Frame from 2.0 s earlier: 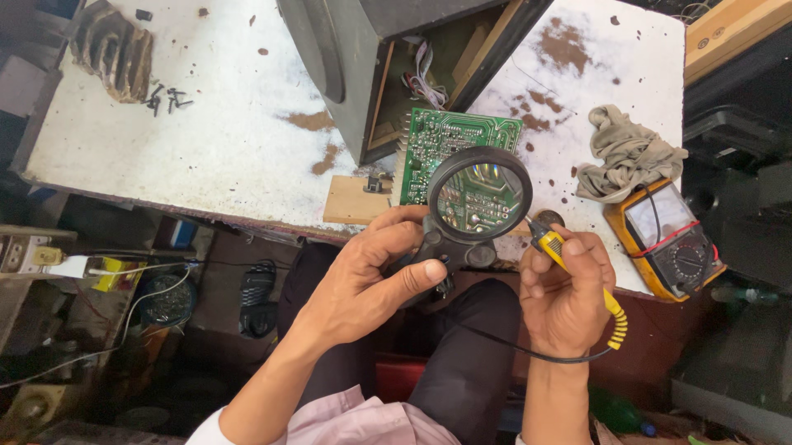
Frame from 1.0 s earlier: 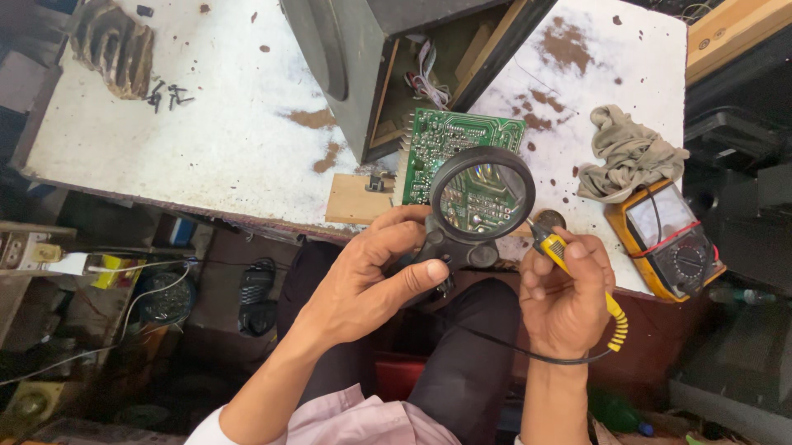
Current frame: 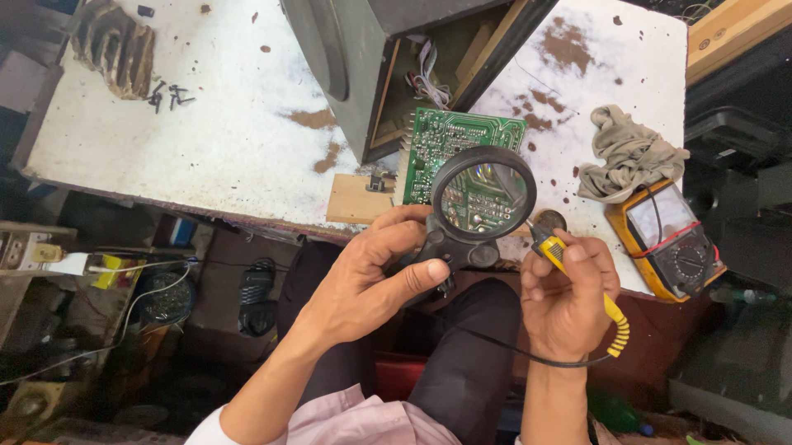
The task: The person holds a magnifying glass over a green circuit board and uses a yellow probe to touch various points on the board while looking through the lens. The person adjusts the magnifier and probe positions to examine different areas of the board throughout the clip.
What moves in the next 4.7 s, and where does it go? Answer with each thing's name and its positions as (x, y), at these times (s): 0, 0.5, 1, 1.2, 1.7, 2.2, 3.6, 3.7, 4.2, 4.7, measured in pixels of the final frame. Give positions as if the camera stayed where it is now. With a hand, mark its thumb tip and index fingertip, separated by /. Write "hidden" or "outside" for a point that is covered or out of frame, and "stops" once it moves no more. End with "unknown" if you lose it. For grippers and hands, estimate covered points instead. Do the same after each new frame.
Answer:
black magnifying glass: (476, 205) (475, 205) (474, 206) (474, 206) (474, 206) (473, 205) (470, 205) (466, 207) (438, 215) (444, 214)
yellow soldering iron probe: (562, 258) (563, 259) (561, 257) (560, 257) (557, 258) (555, 254) (558, 255) (582, 266) (605, 318) (607, 322)
left hand: (441, 273)/(432, 257) (440, 272)/(431, 258) (439, 273)/(429, 262) (440, 273)/(430, 262) (439, 273)/(431, 262) (438, 272)/(435, 261) (435, 271)/(421, 264) (433, 269)/(421, 262) (419, 283)/(427, 245) (423, 282)/(432, 244)
right hand: (576, 251)/(562, 242) (579, 253)/(564, 242) (576, 250)/(559, 241) (575, 251)/(560, 242) (573, 251)/(558, 242) (569, 248)/(554, 239) (574, 249)/(561, 240) (605, 258)/(595, 251) (609, 300)/(607, 295) (608, 305)/(606, 298)

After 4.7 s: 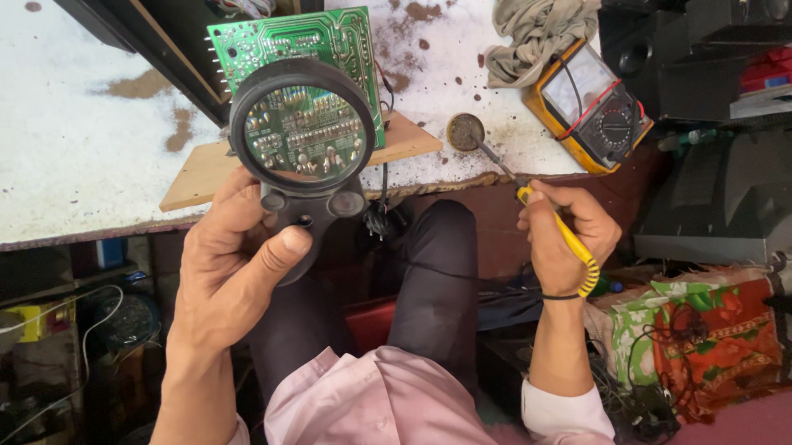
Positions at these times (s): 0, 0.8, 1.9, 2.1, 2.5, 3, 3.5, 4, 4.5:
black magnifying glass: (302, 151) (313, 146) (324, 129) stops
yellow soldering iron probe: (541, 210) (541, 201) (465, 152) (465, 152) (480, 150) (472, 152) (459, 153) (443, 173) (436, 177)
left hand: (302, 241)/(303, 191) (311, 237)/(315, 202) (303, 224)/(308, 207) (303, 224)/(306, 210) (303, 224)/(303, 211) (299, 222)/(307, 212) (301, 223)/(316, 205) (303, 223)/(307, 214) (303, 224)/(314, 204)
right hand: (539, 193)/(536, 185) (542, 188)/(539, 185) (476, 139)/(465, 134) (475, 136)/(464, 131) (492, 135)/(479, 128) (483, 137)/(471, 129) (469, 140)/(460, 134) (446, 161)/(444, 148) (436, 167)/(435, 153)

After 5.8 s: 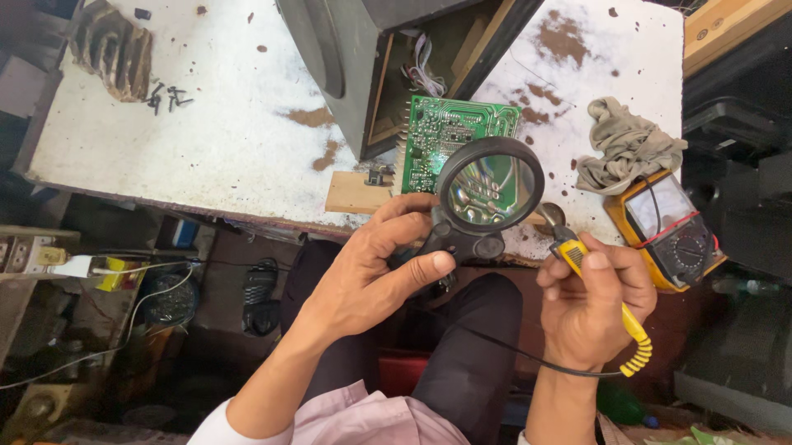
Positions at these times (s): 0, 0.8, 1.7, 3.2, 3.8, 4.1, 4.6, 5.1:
black magnifying glass: (483, 198) (485, 198) (490, 196) (493, 201) (492, 203) (483, 201) (456, 194) (458, 201)
yellow soldering iron probe: (580, 262) (561, 258) (565, 257) (573, 263) (566, 264) (588, 262) (564, 257) (545, 265)
left hand: (448, 265)/(441, 243) (451, 264)/(443, 244) (457, 263)/(444, 245) (456, 267)/(445, 247) (455, 268)/(450, 246) (449, 264)/(440, 244) (426, 261)/(413, 244) (428, 266)/(415, 251)
right hand: (597, 256)/(586, 248) (567, 252)/(567, 242) (573, 254)/(570, 244) (585, 258)/(581, 251) (576, 261)/(572, 255) (609, 260)/(594, 251) (579, 257)/(569, 246) (554, 263)/(550, 255)

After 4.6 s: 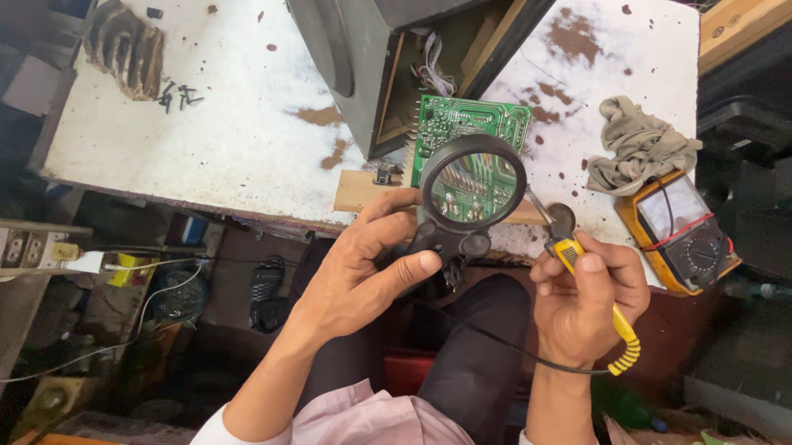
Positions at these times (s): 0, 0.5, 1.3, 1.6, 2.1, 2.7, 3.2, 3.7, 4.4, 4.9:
yellow soldering iron probe: (575, 260) (556, 268) (550, 261) (550, 259) (551, 259) (552, 258) (551, 264) (544, 259) (541, 260) (537, 261)
right hand: (591, 260)/(581, 248) (565, 266)/(561, 258) (555, 257)/(553, 247) (558, 255)/(557, 243) (559, 255)/(557, 247) (560, 254)/(558, 244) (562, 260)/(556, 250) (556, 253)/(549, 241) (553, 255)/(547, 241) (548, 255)/(543, 243)

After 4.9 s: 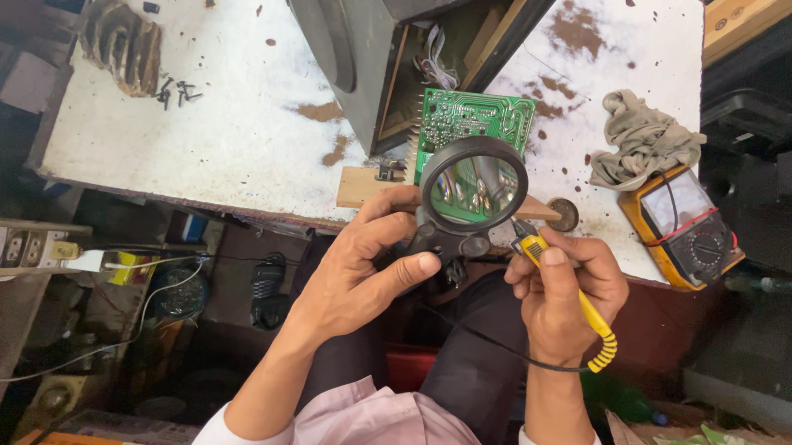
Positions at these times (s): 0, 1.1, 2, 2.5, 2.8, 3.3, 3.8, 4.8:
black magnifying glass: (468, 197) (454, 200) (440, 201) (440, 200) (462, 197) stops
yellow soldering iron probe: (542, 257) (667, 294) (618, 299) (617, 300) (659, 303) (553, 259) (545, 252) (542, 255)
left hand: (436, 263)/(426, 245) (420, 272)/(413, 256) (425, 270)/(430, 228) (426, 270)/(431, 228) (431, 265)/(434, 244) (439, 261)/(435, 240) (435, 259)/(424, 241) (433, 261)/(425, 241)
right hand: (553, 251)/(548, 239) (694, 294)/(678, 295) (617, 286)/(615, 277) (617, 287)/(615, 278) (673, 300)/(663, 299) (566, 256)/(559, 243) (557, 246)/(549, 234) (553, 248)/(548, 238)

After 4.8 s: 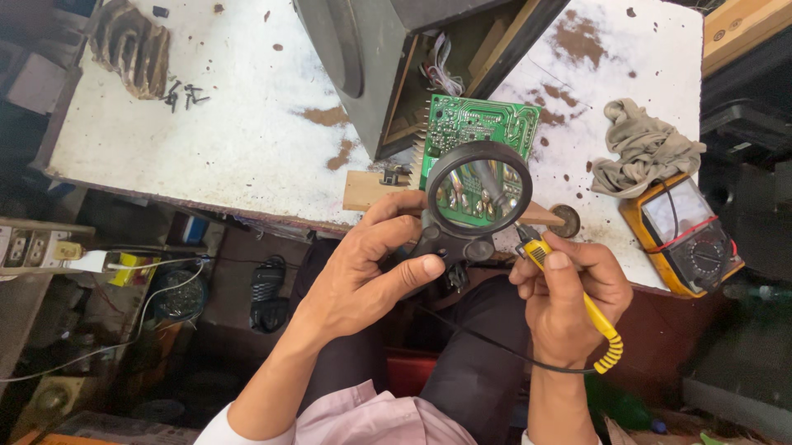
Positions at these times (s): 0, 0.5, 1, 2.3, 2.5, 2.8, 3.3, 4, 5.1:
black magnifying glass: (471, 200) (472, 201) (469, 204) (470, 200) (470, 198) (470, 198) (471, 191) (469, 187) (467, 182)
yellow soldering iron probe: (546, 261) (555, 263) (548, 265) (545, 257) (552, 256) (554, 255) (556, 256) (554, 241) (553, 238)
left hand: (440, 266)/(431, 246) (438, 266)/(429, 248) (439, 267)/(433, 247) (438, 263)/(425, 248) (439, 263)/(427, 246) (439, 263)/(428, 246) (439, 259)/(423, 244) (438, 255)/(416, 247) (434, 250)/(412, 242)
right hand: (557, 255)/(552, 245) (568, 258)/(560, 246) (561, 258)/(554, 249) (557, 250)/(551, 240) (565, 249)/(556, 241) (566, 252)/(558, 240) (571, 251)/(560, 244) (566, 236)/(560, 227) (567, 233)/(559, 221)

